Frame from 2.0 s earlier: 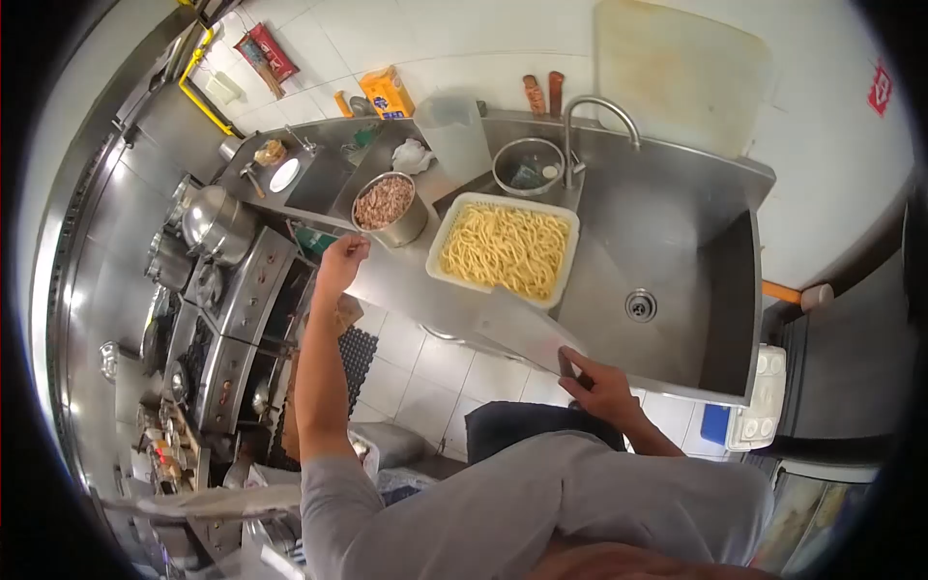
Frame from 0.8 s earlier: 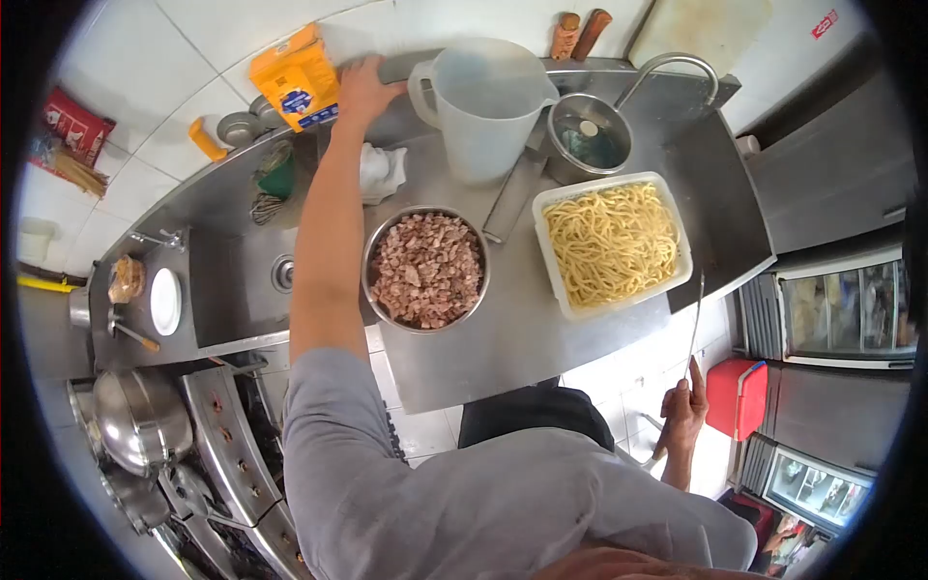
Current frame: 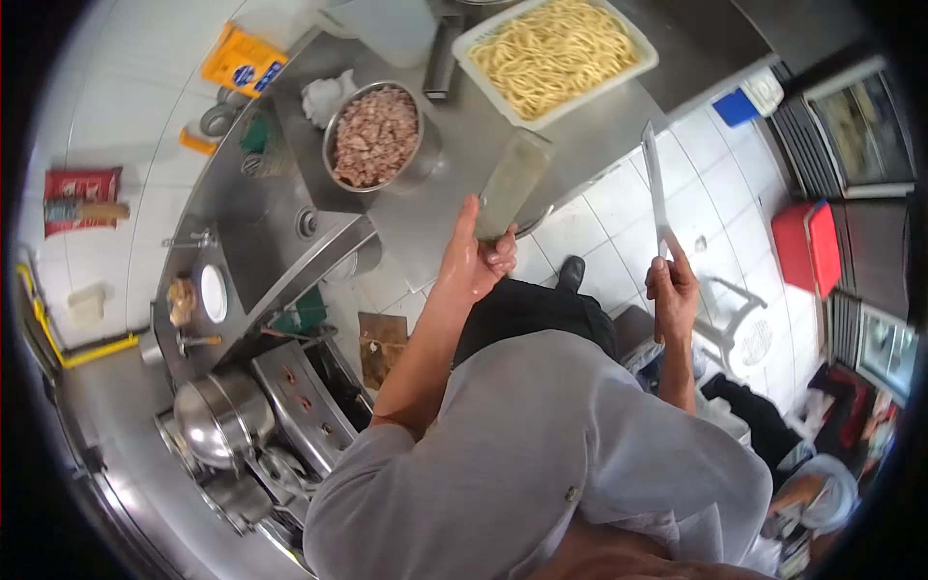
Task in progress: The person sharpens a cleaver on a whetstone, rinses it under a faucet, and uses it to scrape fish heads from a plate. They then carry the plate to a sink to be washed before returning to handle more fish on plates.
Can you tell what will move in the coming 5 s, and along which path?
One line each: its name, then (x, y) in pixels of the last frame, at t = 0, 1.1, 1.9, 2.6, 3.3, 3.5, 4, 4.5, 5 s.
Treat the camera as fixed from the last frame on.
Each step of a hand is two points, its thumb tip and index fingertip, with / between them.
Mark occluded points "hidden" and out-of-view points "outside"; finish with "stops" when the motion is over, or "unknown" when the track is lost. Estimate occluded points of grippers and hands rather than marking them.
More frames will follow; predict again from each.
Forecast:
steel cleaver with wooden handle: (657, 196) (576, 304) (513, 289) (477, 258) (523, 264) (502, 236) (537, 277) (526, 263) (552, 245)
gray-green rectangular whetstone: (513, 184) (498, 199) (495, 200) (495, 200) (515, 226) (516, 225) (487, 232) (484, 232) (492, 233)
left hand: (470, 200)/(502, 220) (488, 228)/(479, 218) (472, 276)/(498, 256) (425, 245)/(418, 211) (496, 270)/(475, 242) (495, 269)/(475, 242) (461, 259)/(452, 227) stops
right hand: (656, 258)/(664, 232) (567, 350)/(589, 329) (511, 334)/(528, 308) (487, 308)/(499, 277) (514, 312)/(535, 288) (499, 283)/(520, 257) (534, 325)/(537, 323) (525, 297)/(523, 306) (542, 272)/(537, 285)

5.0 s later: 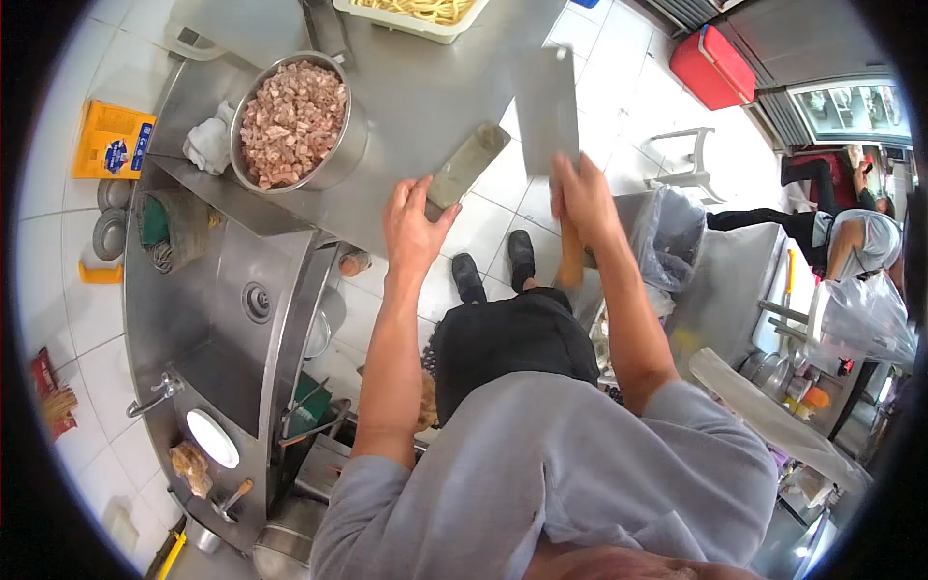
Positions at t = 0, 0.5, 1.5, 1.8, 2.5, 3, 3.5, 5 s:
steel cleaver with wooden handle: (551, 123) (531, 76) (573, 124) (529, 184) (458, 203) (517, 204) (393, 227) (387, 218)
gray-green rectangular whetstone: (468, 165) (469, 166) (467, 156) (447, 156) (460, 149) (456, 153) (463, 152) (456, 149)
left hand: (455, 209)/(427, 179) (455, 211)/(428, 180) (459, 198)/(433, 170) (442, 188)/(435, 165) (413, 184)/(438, 172) (414, 183)/(435, 172) (421, 186)/(451, 169) (413, 186)/(440, 172)
right hand: (558, 155)/(558, 174) (532, 108)/(535, 124) (592, 192)/(591, 154) (576, 252)/(559, 207) (514, 238)/(478, 207) (578, 241)/(546, 215) (470, 234)/(428, 217) (461, 233)/(419, 211)

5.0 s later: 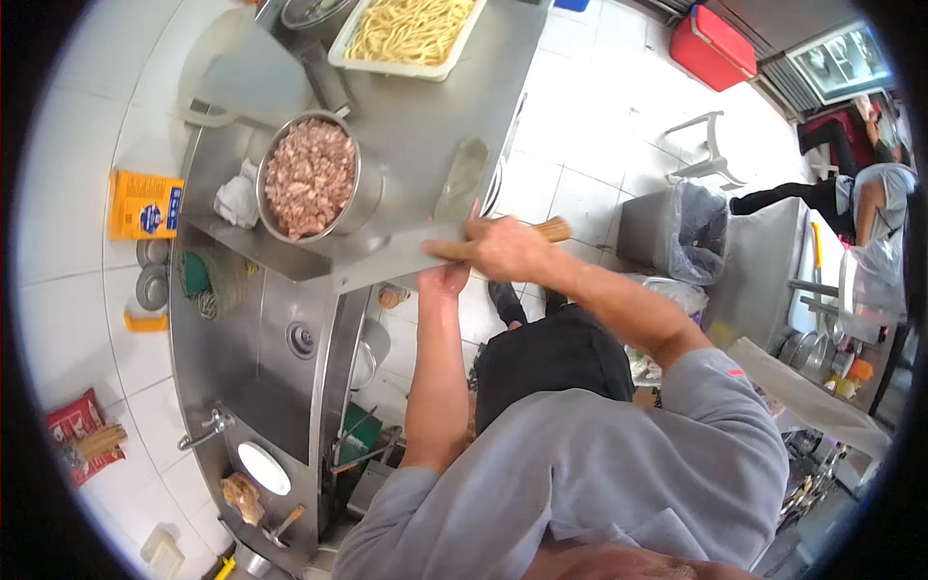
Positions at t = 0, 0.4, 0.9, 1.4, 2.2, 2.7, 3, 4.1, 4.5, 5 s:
steel cleaver with wooden handle: (406, 254) (548, 196) (506, 152) (530, 224) (526, 219) (419, 253) (532, 215) (467, 248) (449, 282) (509, 206)
gray-green rectangular whetstone: (463, 181) (438, 193) (445, 190) (449, 197) (447, 192) (462, 189) (426, 196) stops
left hand: (428, 221)/(451, 204) (453, 222)/(431, 200) (459, 230)/(429, 203) (464, 234)/(435, 207) (415, 227)/(446, 206) (413, 237)/(441, 215) (401, 233)/(439, 205) (398, 251)/(440, 210) (386, 252)/(446, 203) (510, 282)/(509, 276)
right hand: (475, 259)/(434, 243) (581, 247)/(579, 254) (524, 184)/(527, 196) (555, 254)/(556, 263) (590, 241)/(556, 209) (489, 249)/(448, 231) (594, 226)/(554, 202) (553, 282)/(510, 257) (545, 303)/(495, 285) (550, 282)/(543, 290)

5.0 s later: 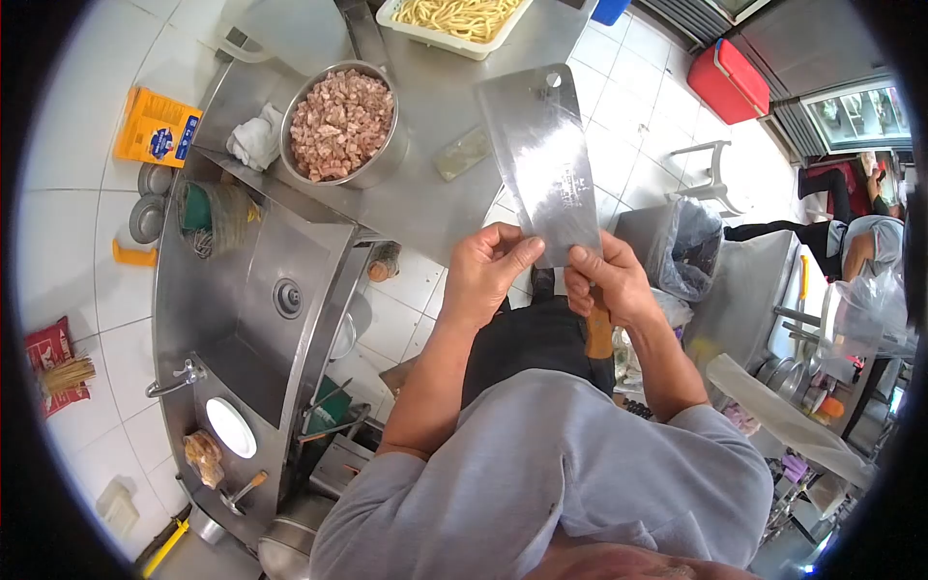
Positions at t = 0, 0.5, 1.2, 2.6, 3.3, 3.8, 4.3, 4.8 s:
steel cleaver with wooden handle: (547, 174) (551, 180) (571, 179) (554, 206) (573, 215) (537, 204) (457, 215) (529, 236)
gray-green rectangular whetstone: (467, 151) (467, 151) (467, 151) (467, 151) (486, 160) (475, 157) stops
left hand: (536, 245)/(533, 242) (522, 245)/(520, 251) (515, 233)/(524, 237) (518, 206)/(518, 210) (483, 205)/(456, 181) (486, 219)/(497, 180) (425, 250)/(409, 216) (428, 286)/(381, 260)
right hand: (575, 249)/(567, 257) (583, 254)/(571, 255) (595, 248)/(585, 251) (583, 271)/(582, 274) (591, 270)/(597, 237) (585, 234)/(562, 200) (511, 219)/(479, 201) (547, 267)/(529, 237)

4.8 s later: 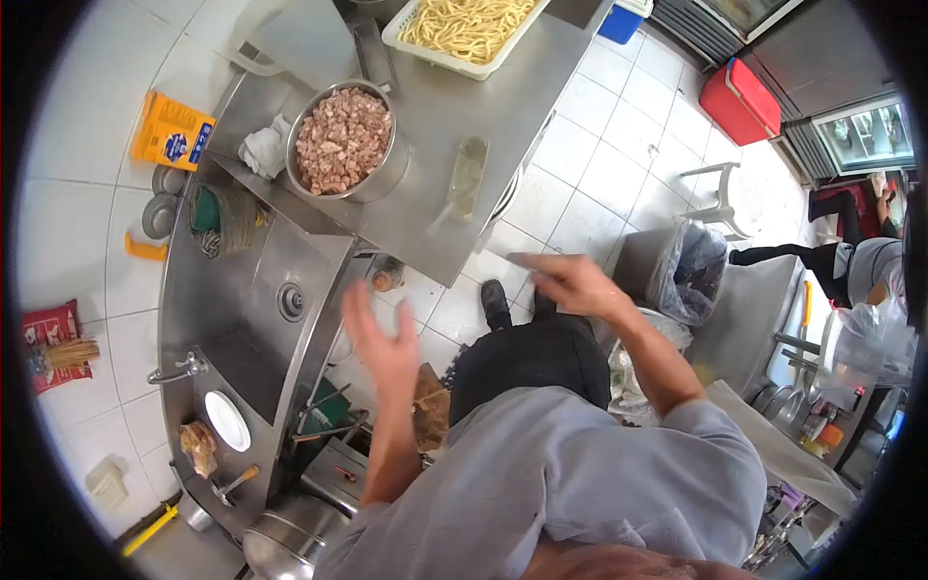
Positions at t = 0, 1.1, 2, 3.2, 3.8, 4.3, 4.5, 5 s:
steel cleaver with wooden handle: (515, 255) (525, 144) (513, 168) (575, 117) (614, 229) (525, 251) (521, 191) (532, 245)
gray-green rectangular whetstone: (467, 178) (472, 205) (462, 206) (470, 207) (478, 156) (469, 210) stops
left hand: (415, 299)/(371, 272) (467, 250)/(445, 220) (465, 250)/(446, 222) (451, 234)/(437, 203) (499, 187)/(459, 157) (460, 249)/(442, 217) stops
right hand: (532, 287)/(514, 257) (526, 169)/(531, 182) (520, 200)/(526, 213) (566, 150)/(566, 161) (617, 272)/(612, 276) (537, 283)/(541, 293) (529, 225)/(533, 237) (541, 278)/(542, 284)

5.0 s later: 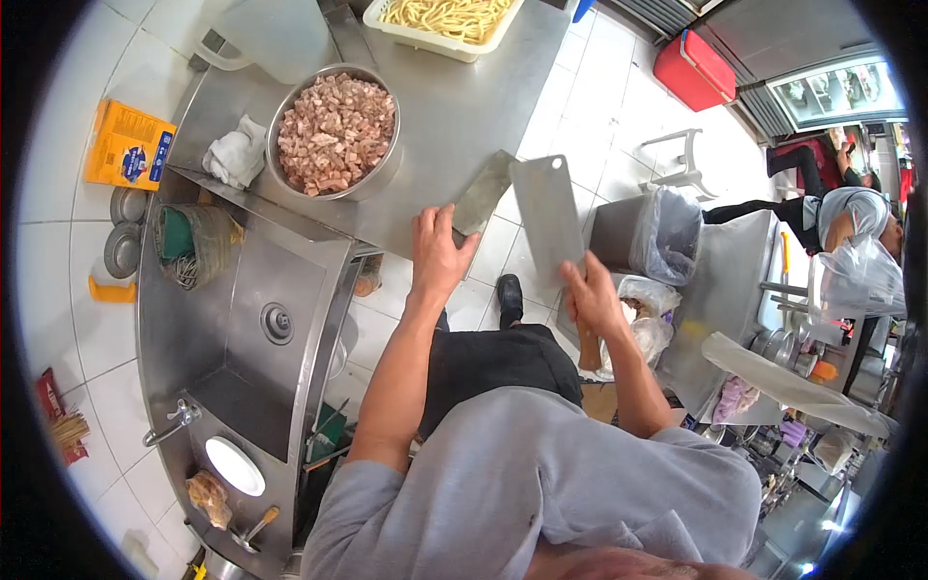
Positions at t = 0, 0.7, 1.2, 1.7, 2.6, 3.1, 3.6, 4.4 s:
steel cleaver with wooden handle: (551, 225) (547, 161) (549, 237) (567, 259) (493, 182) (547, 252) (488, 193) (531, 232)
gray-green rectangular whetstone: (484, 193) (494, 181) (514, 175) (532, 179) (530, 180) (533, 178) (532, 183) (527, 174)
left hand: (472, 238)/(451, 205) (496, 229)/(468, 204) (497, 212)/(504, 205) (522, 217)/(534, 207) (518, 220)/(527, 206) (518, 210)/(532, 206) (513, 214)/(529, 212) (509, 210)/(525, 204)
right hand: (566, 256)/(565, 262) (570, 258)/(576, 205) (582, 319)/(580, 270) (601, 331)/(598, 286) (540, 261)/(533, 213) (586, 326)/(582, 281) (531, 271)/(521, 222) (569, 310)/(566, 262)

